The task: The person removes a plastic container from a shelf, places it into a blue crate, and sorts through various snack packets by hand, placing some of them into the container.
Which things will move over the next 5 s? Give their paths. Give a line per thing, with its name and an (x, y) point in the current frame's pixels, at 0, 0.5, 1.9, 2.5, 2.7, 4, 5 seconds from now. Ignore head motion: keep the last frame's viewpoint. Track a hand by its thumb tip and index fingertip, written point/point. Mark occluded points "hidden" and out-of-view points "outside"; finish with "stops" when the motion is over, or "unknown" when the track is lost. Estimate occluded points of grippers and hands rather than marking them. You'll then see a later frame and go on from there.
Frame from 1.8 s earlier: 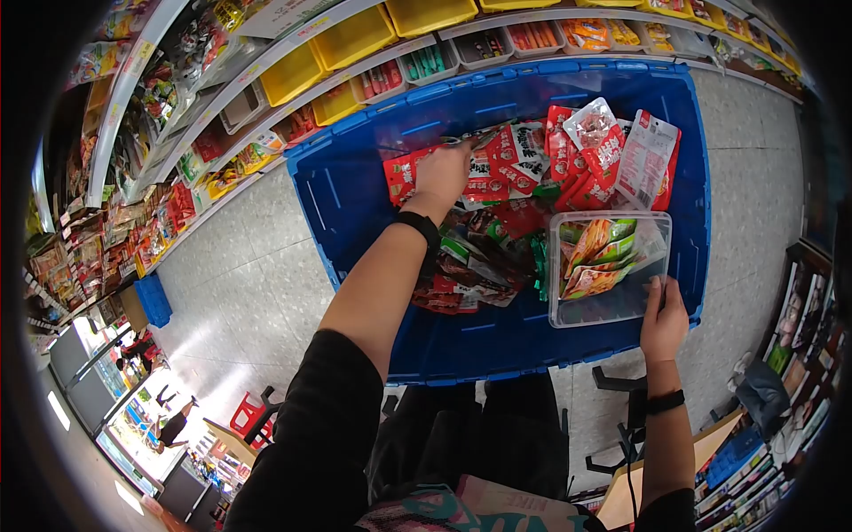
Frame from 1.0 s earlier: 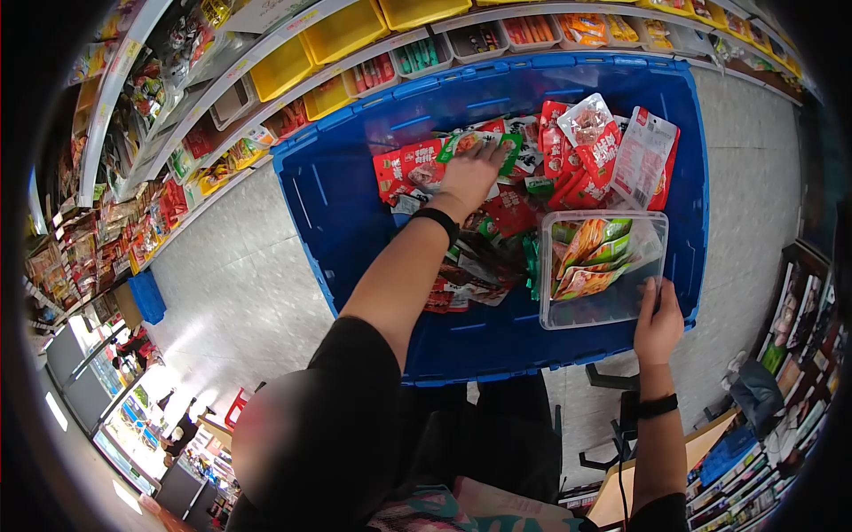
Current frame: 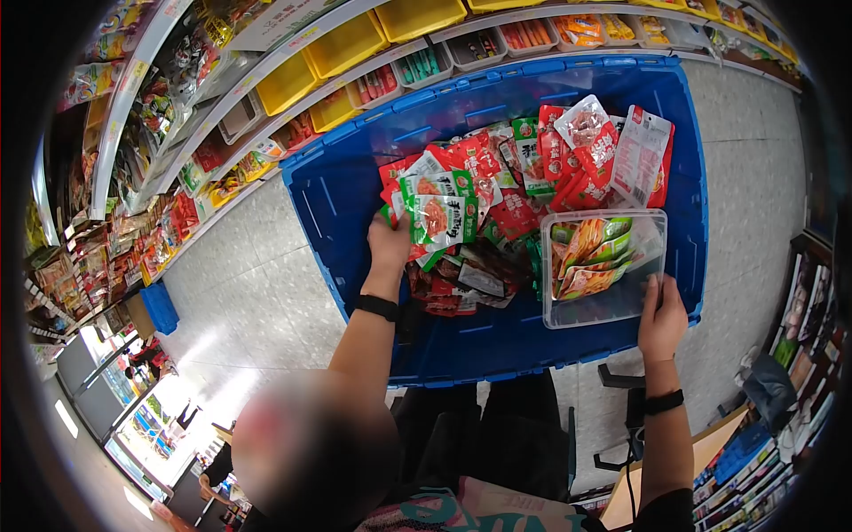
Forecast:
green and white snack packet: (439, 210) (435, 191) stops
lime and orange snack packet: hidden hidden hidden (598, 257) (618, 274) (618, 264) (618, 264)
left hand: (407, 215)/(393, 208) (494, 208)/(504, 180) (488, 188)/(488, 184) (580, 298)/(584, 286) (586, 287)/(590, 273) (436, 175)/(426, 164) (491, 182)/(496, 177)

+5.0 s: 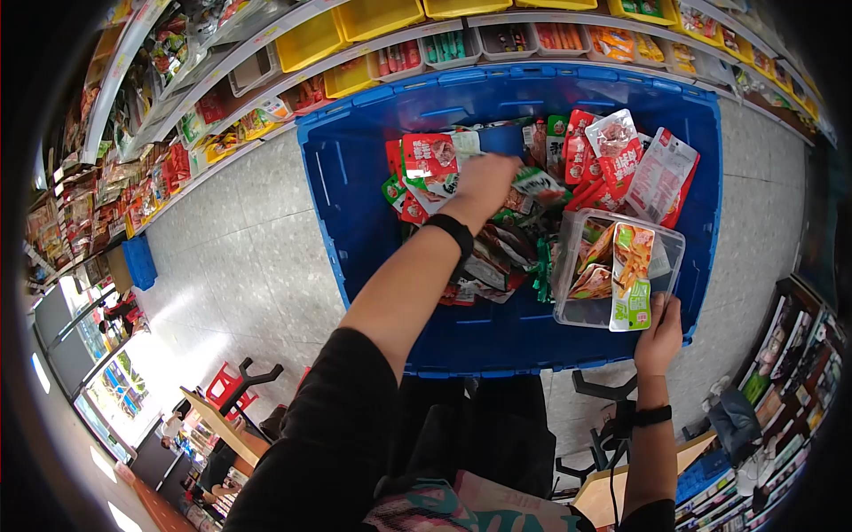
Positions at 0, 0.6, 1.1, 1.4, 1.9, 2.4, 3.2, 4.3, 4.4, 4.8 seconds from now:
red snack packet: hidden (499, 166) (519, 167) stops
black-edged snack packet with white label: hidden hidden (496, 215) (457, 161) (449, 170) stops
green and white snack packet: hidden hidden hidden hidden hidden hidden hidden (492, 172) (484, 151) (492, 158)
left hand: (512, 175)/(516, 171) (513, 239)/(531, 200) (478, 211)/(474, 202) (476, 182)/(462, 143) (537, 256)/(542, 223) (508, 220)/(526, 190) (506, 230)/(522, 223) (468, 187)/(458, 174) (470, 182)/(459, 163) (513, 262)/(531, 251)

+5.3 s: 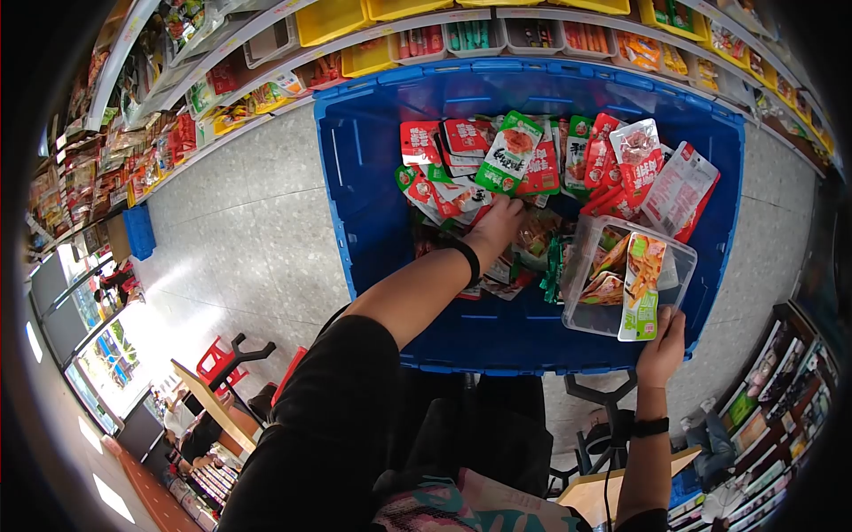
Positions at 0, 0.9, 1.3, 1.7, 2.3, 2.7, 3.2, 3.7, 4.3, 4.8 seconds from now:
lime and orange snack packet: (535, 234) hidden hidden hidden (548, 189) (620, 241) (645, 293) (642, 286) (653, 285) (631, 301)
left hand: (498, 236)/(506, 224) (529, 248)/(538, 217) (536, 239)/(552, 217) (533, 243)/(539, 219) (533, 199)/(515, 191) (589, 246)/(591, 201) (621, 317)/(644, 271) (629, 297)/(613, 248) (640, 281)/(634, 263) (642, 283)/(628, 272)

